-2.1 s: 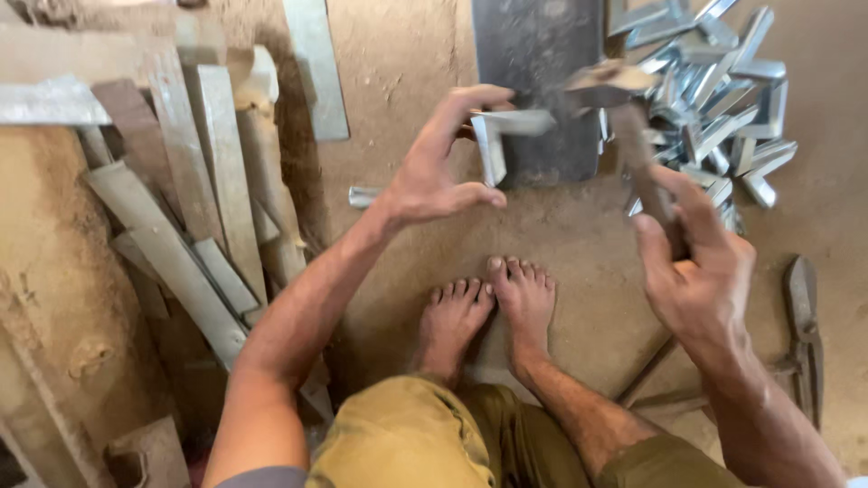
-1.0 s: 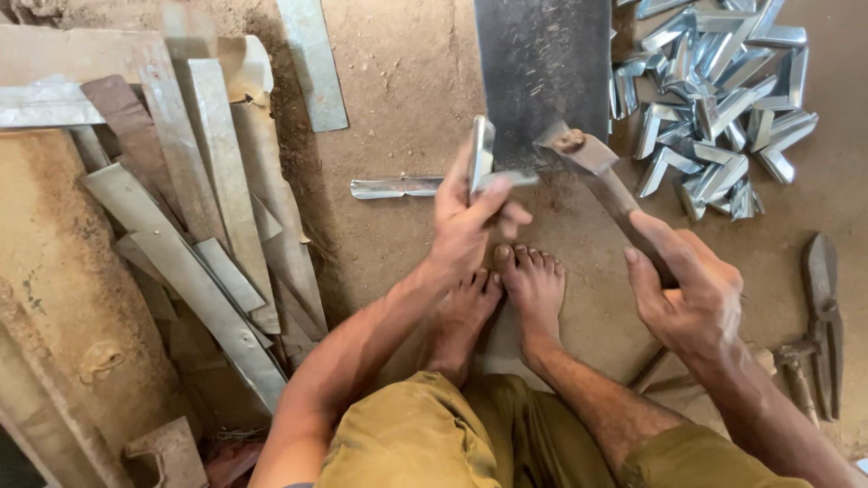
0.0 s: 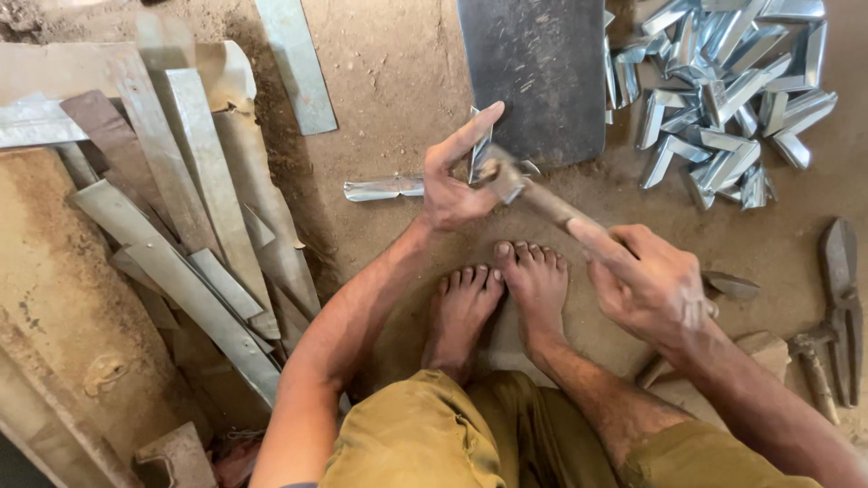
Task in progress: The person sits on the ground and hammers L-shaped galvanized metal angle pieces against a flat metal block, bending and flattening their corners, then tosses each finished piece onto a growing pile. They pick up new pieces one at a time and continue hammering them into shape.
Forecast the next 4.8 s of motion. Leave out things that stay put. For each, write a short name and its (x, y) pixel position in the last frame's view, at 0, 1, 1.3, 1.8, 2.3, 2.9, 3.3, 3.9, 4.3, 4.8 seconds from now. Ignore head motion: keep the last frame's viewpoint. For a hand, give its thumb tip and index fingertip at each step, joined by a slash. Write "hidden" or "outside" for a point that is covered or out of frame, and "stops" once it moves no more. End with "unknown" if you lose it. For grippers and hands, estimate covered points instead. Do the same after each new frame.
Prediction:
wooden-handled steel hammer: (553, 211) (565, 244) (627, 292) (627, 292) (627, 292) (578, 252) (586, 239) (566, 225) (582, 205) (585, 208)
galvanized metal angle piece: (480, 156) (553, 174) (585, 182) stops
galvanized metal angle piece: (393, 188) (400, 189) (469, 240) (507, 218) (530, 246) (504, 176) (497, 151) (499, 131) (503, 157) (503, 155)
left hand: (511, 172)/(502, 91) (381, 207)/(387, 139) (455, 253)/(443, 179) (492, 180)/(507, 177) (515, 298)/(544, 207) (522, 191)/(483, 114) (511, 182)/(488, 87) (511, 173)/(496, 80) stops
right hand: (596, 262)/(575, 226) (561, 273)/(556, 248) (505, 268)/(518, 211) (518, 253)/(535, 232) (528, 270)/(521, 272) (594, 282)/(609, 260) (612, 287)/(634, 259) (609, 261)/(623, 235) (616, 258)/(627, 233) (622, 258)/(633, 231)

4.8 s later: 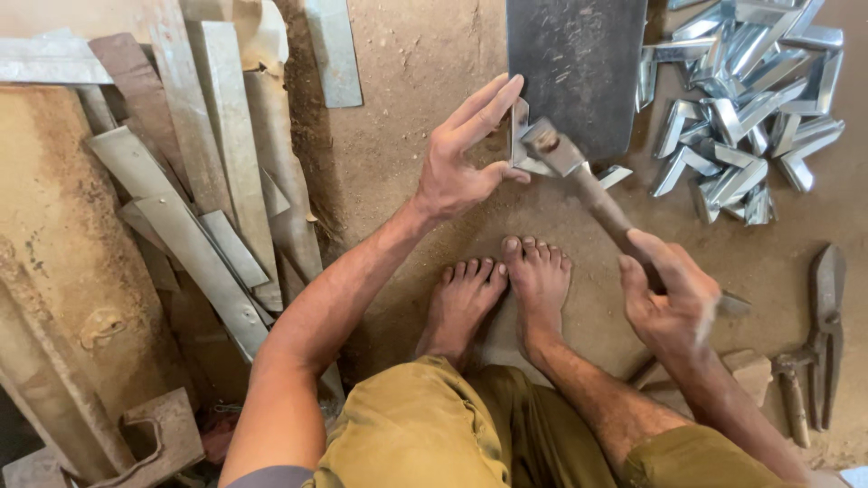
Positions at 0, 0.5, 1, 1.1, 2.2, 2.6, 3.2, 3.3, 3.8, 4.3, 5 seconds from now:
wooden-handled steel hammer: (602, 206) (692, 201) (700, 184) (703, 187) (666, 147) (640, 219) (667, 221) (678, 216) (642, 230) (622, 128) (690, 160)
galvanized metal angle piece: (522, 149) (526, 118) (560, 65) (555, 130) (558, 110) (559, 110) (544, 104) (571, 122) (563, 111) (557, 120) (493, 134)
left hand: (523, 170)/(523, 77) (547, 147)/(540, 43) (595, 129)/outside (577, 179)/(581, 76) (543, 199)/(583, 18) (535, 215)/outside (583, 98)/(549, 45) (594, 90)/(537, 36) (542, 201)/(562, 17) (539, 194)/(573, 21) (530, 209)/(516, 99)
right hand: (626, 263)/(640, 237) (661, 265)/(704, 229) (701, 286)/(746, 235) (718, 297)/(761, 240) (669, 225)/(696, 192) (644, 259)/(670, 236) (672, 254)/(701, 246) (676, 268)/(715, 261) (658, 239)/(683, 236) (661, 245)/(685, 199) (682, 254)/(721, 212)

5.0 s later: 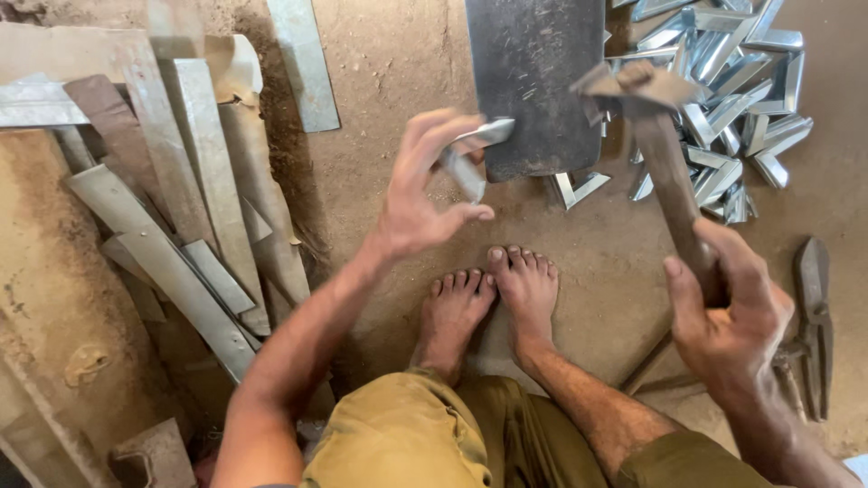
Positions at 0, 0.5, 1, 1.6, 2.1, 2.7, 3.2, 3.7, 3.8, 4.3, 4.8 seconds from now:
wooden-handled steel hammer: (665, 163) (557, 242) (555, 206) (615, 214) (558, 231) (665, 317) (734, 291) stops
galvanized metal angle piece: (469, 149) (488, 155) (477, 152) (487, 173) (480, 158) (449, 193) hidden hidden hidden hidden hidden
left hand: (511, 220)/(490, 114) (512, 185)/(485, 118) (525, 179)/(499, 88) (506, 210)/(498, 157) (534, 179)/(507, 82) (432, 153)/(463, 144) (659, 27)/outside (575, 62)/outside (542, 104)/outside (572, 40)/outside (501, 117)/(506, 34)
right hand: (664, 255)/(698, 213) (614, 293)/(621, 270) (609, 271)/(605, 246) (637, 291)/(660, 266) (611, 279)/(606, 258) (497, 264)/(498, 250) (550, 277)/(572, 245) (573, 181)/(585, 144) (586, 210)/(651, 175) (601, 191)/(646, 164) (483, 332)/(484, 306)

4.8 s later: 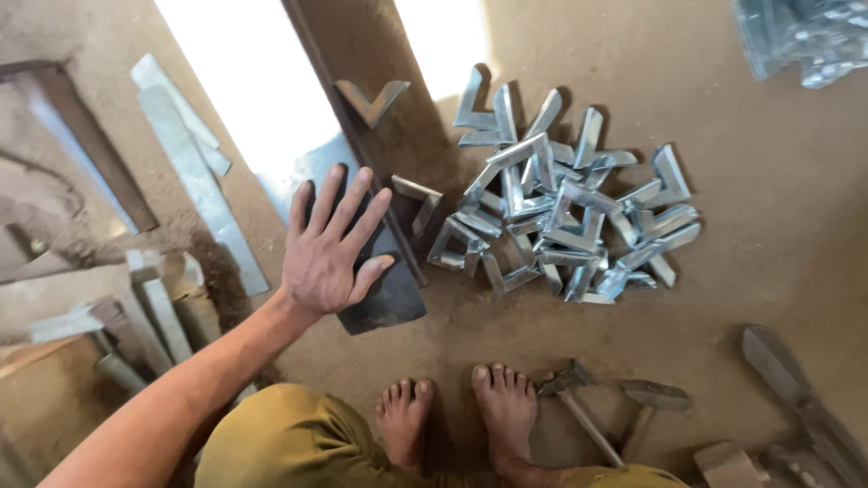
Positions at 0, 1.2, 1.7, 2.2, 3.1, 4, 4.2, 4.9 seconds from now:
pointed iron stake anvil: hidden hidden hidden hidden (612, 185) hidden hidden (657, 327)
left hand: (391, 259)/(381, 196) (394, 307)/(396, 284) outside/(20, 353) (29, 360)/(61, 364) (535, 280)/(507, 262) (511, 205)/(527, 205) (488, 208)/(495, 206) (410, 255)/(421, 209)

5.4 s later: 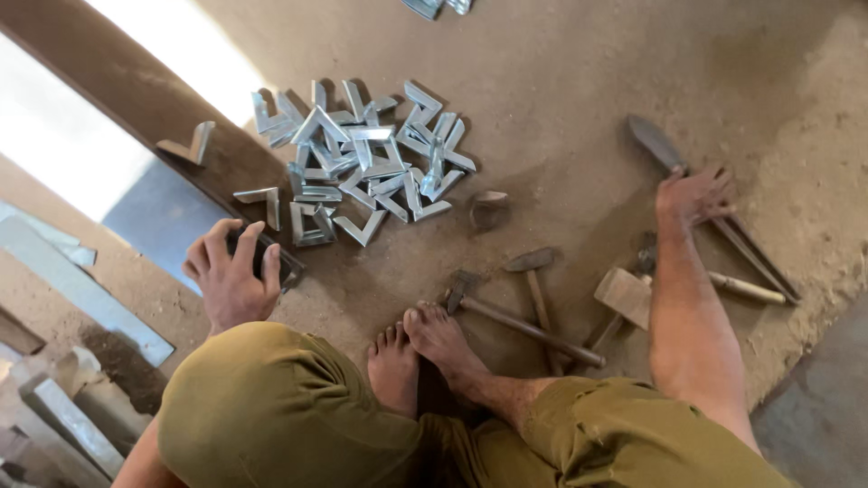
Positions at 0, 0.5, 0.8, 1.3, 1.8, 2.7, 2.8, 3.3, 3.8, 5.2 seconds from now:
wooden-handled steel hammer: (515, 324) (529, 314) (615, 314) (596, 309) (619, 319) (576, 241) (583, 249) (583, 249) (590, 266) (576, 304)
hammer with tapered head: (538, 298) (539, 290) (637, 308) (629, 290) stops
wooden mallet: (625, 298) (625, 298) (679, 314) stops
galvanized metal angle piece: hidden hidden hidden hidden (456, 170) (519, 206) (517, 203) (509, 220) (516, 253) (508, 243)
left hand: (278, 247)/(261, 223) (277, 246)/(263, 225) (299, 235)/(284, 212) (498, 228)/(490, 166) (441, 190)/(453, 173) (534, 215)/(534, 185) (538, 207)/(539, 181) (525, 227)/(525, 204) (521, 274)/(530, 226) (509, 262)/(526, 226)
right hand: (414, 340)/(407, 317) (418, 357)/(410, 310) (477, 263)/(478, 212) (476, 227)/(473, 210) (486, 243)/(485, 220) (489, 197)/(500, 177) (484, 193)/(487, 177) (492, 228)/(493, 211) (590, 293)/(607, 277) (597, 337)/(610, 332)

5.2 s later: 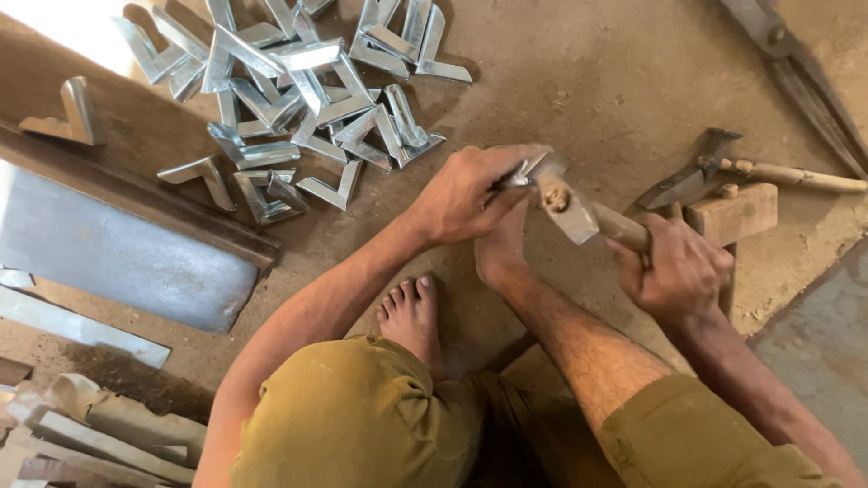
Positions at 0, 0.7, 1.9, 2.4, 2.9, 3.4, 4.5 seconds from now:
wooden-handled steel hammer: (604, 221) (755, 336) (758, 194) (697, 212) (697, 276) (589, 215) (730, 342)
galvanized metal angle piece: (522, 174) (537, 182) (584, 79) stops
galvanized metal angle piece: (434, 60) (434, 60) (434, 60) (469, 75) (536, 176) (514, 173) (530, 176)
left hand: (527, 201)/(547, 153) (559, 201)/(556, 180) (469, 38)/outside (470, 80)/(463, 60) (536, 202)/(543, 145) (526, 196)/(539, 159) (543, 188)/(545, 167)
right hand: (627, 252)/(641, 243) (484, 185)/(482, 179) (465, 147)/(474, 154) (464, 156)/(474, 137) (485, 176)/(486, 161) (563, 216)/(582, 220) (471, 164)/(468, 175)

